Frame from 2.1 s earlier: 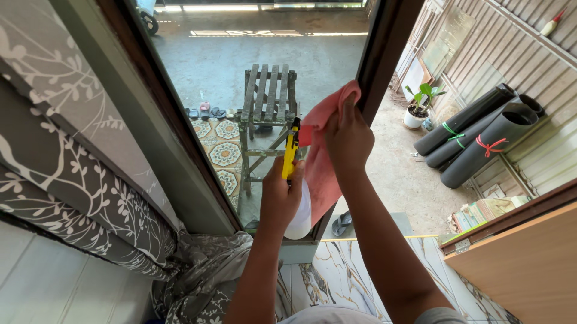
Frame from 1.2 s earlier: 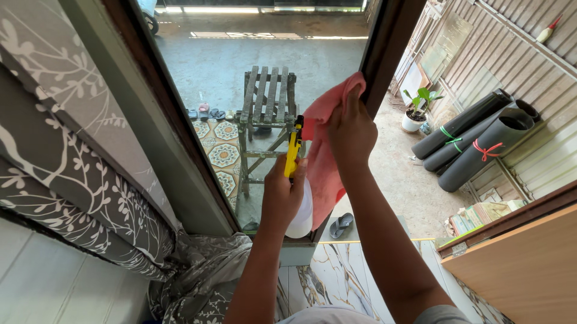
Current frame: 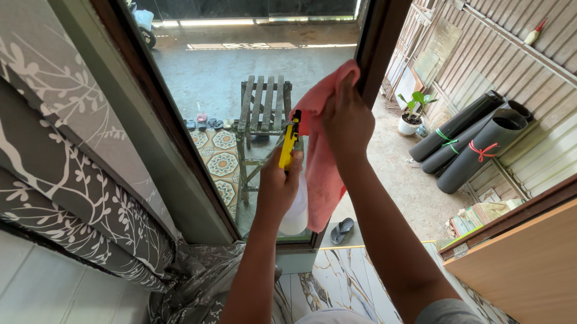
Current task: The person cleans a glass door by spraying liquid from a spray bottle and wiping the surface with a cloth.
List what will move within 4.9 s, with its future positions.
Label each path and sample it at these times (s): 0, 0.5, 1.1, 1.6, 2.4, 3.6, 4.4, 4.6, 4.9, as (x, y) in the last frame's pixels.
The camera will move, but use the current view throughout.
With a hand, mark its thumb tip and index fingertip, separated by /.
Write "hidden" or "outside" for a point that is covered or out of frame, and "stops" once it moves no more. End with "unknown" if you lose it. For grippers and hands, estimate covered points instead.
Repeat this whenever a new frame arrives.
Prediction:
white spray bottle with yellow trigger: (292, 178) (290, 180) (288, 183) (287, 185) (276, 194) (289, 264) (298, 217) (297, 194) (292, 177)
pink cloth: (322, 144) (319, 152) (314, 163) (316, 161) (313, 171) (338, 254) (357, 269) (349, 261) (336, 236)
left hand: (300, 154)/(296, 156) (298, 158)/(294, 161) (296, 163)/(292, 164) (294, 165)/(292, 168) (283, 168)/(276, 171) (301, 244)/(298, 230) (308, 183)/(305, 173) (308, 159)/(303, 151) (303, 141)/(297, 132)
right hand: (323, 104)/(344, 74) (331, 114)/(352, 94) (325, 128)/(343, 110) (324, 121)/(334, 103) (306, 125)/(309, 108) (348, 219)/(336, 206) (365, 234)/(351, 213) (359, 233)/(347, 211) (352, 204)/(348, 183)

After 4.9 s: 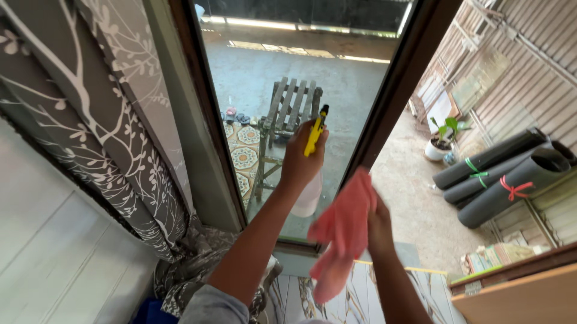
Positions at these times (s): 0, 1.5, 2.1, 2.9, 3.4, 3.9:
white spray bottle with yellow trigger: (310, 164) (306, 150) (291, 161) (271, 204) (282, 192) (286, 193)
pink cloth: (343, 230) (333, 198) (333, 189) (327, 166) stops
left hand: (326, 131)/(321, 122) (328, 117)/(320, 108) (306, 131)/(301, 121) (279, 178)/(277, 169) (291, 165)/(287, 155) (294, 166)/(290, 157)
right hand: (364, 201)/(362, 182) (344, 163)/(339, 144) (338, 147)/(339, 137) (328, 121)/(338, 108) (319, 121)/(331, 103) (321, 118)/(333, 103)

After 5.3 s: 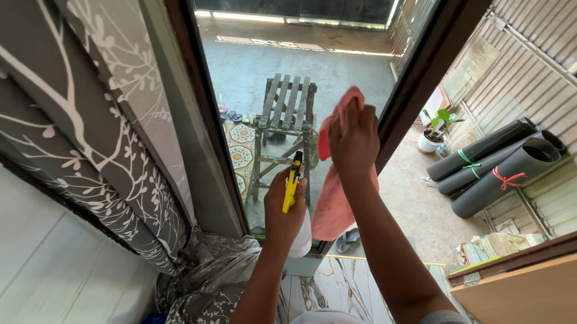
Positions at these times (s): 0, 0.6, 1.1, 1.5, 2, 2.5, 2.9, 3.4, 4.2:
white spray bottle with yellow trigger: (295, 208) (297, 207) (299, 188) (291, 167) (291, 161) (288, 161) stops
pink cloth: (337, 167) (332, 162) (338, 169) (340, 165) (353, 164) (344, 166) (343, 160) (336, 172) (359, 161)
left hand: (303, 179)/(299, 168) (306, 179)/(301, 168) (310, 157)/(307, 147) (306, 132)/(303, 120) (310, 130)/(311, 121) (306, 130)/(308, 120) (307, 130)/(309, 121) (309, 131)/(309, 123) (308, 133)/(307, 127)
right hand: (338, 116)/(349, 100) (332, 114)/(342, 98) (330, 124)/(342, 107) (325, 118)/(333, 103) (339, 118)/(346, 99) (338, 114)/(346, 96) (344, 117)/(356, 98) (331, 129)/(339, 114) (344, 112)/(342, 94)

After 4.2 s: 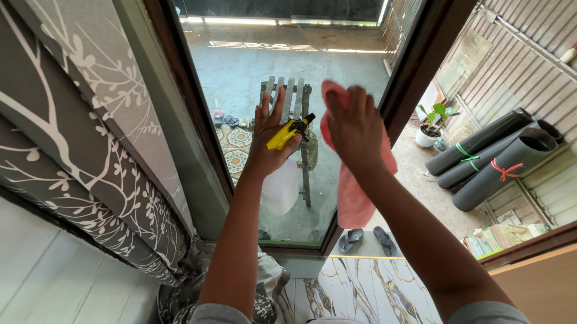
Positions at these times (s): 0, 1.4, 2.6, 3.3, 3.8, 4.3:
pink cloth: (353, 160) (347, 156) (345, 161) (348, 159) (343, 157) (343, 151)
right hand: (336, 112)/(333, 95) (343, 108)/(349, 88) (334, 117)/(333, 99) (342, 105)/(342, 93) (328, 108)/(320, 91) (339, 102)/(339, 81)

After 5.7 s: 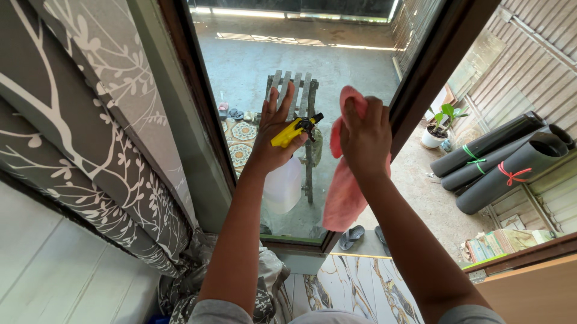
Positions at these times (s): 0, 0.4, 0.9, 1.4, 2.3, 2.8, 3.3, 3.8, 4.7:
white spray bottle with yellow trigger: (284, 165) (286, 163) (286, 165) (286, 165) (284, 165) (284, 163) (282, 168) (285, 198) (295, 243)
pink cloth: (346, 162) (345, 171) (354, 159) (358, 157) (352, 158) (340, 168) (344, 173) (341, 188) (336, 235)
left hand: (308, 135)/(307, 129) (308, 134)/(306, 131) (308, 136)/(304, 133) (307, 136)/(302, 136) (308, 135)/(305, 132) (308, 135)/(306, 130) (305, 137)/(303, 133) (298, 168)/(298, 157) (306, 224)/(307, 205)
right hand: (347, 119)/(347, 102) (336, 130)/(338, 114) (360, 113)/(371, 95) (366, 110)/(375, 92) (354, 108)/(359, 94) (329, 119)/(329, 106) (339, 128)/(340, 112) (331, 150)/(331, 132) (347, 209)/(338, 199)

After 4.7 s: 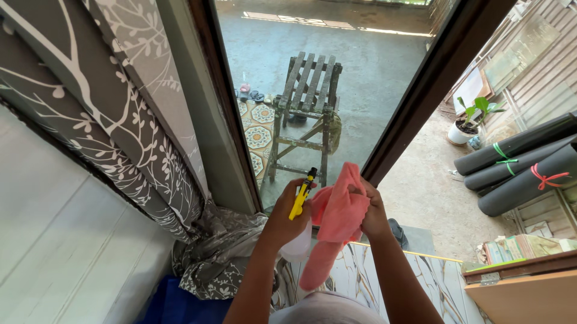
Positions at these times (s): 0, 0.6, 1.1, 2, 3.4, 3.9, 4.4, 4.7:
white spray bottle with yellow trigger: (297, 219) (297, 210) (298, 198) (297, 153) (281, 180) (283, 182) stops
pink cloth: (338, 216) (345, 207) (345, 203) (333, 158) (331, 165) stops
left hand: (309, 202)/(311, 183) (303, 195)/(314, 175) (302, 181)/(310, 160) (301, 129)/(305, 104) (283, 160)/(282, 141) (285, 161)/(286, 141) stops
right hand: (351, 192)/(344, 181) (357, 183)/(347, 173) (353, 179)/(345, 168) (334, 125)/(333, 110) (317, 130)/(318, 111) (321, 122)/(325, 106) (322, 121)/(326, 101) (317, 121)/(315, 101)

